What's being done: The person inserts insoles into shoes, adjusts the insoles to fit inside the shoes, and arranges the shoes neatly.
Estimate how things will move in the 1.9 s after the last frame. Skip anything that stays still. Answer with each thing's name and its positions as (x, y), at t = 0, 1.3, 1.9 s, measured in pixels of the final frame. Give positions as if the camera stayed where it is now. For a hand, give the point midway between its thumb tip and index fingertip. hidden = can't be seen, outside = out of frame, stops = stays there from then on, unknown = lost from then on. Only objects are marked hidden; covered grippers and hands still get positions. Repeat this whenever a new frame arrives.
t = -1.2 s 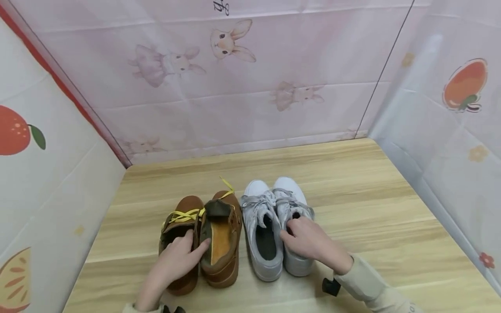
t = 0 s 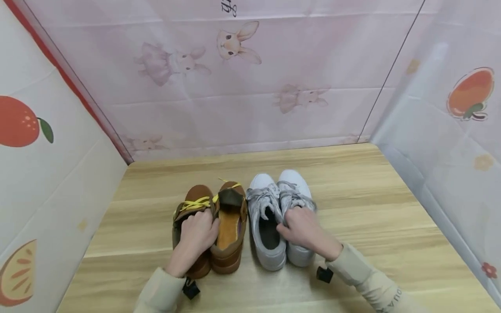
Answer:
pair of brown shoes with yellow laces: (211, 229) (233, 199) hidden
pair of white-gray sneakers: (282, 218) (295, 191) hidden
left hand: (212, 220) (236, 194) unknown
right hand: (283, 226) (296, 196) unknown

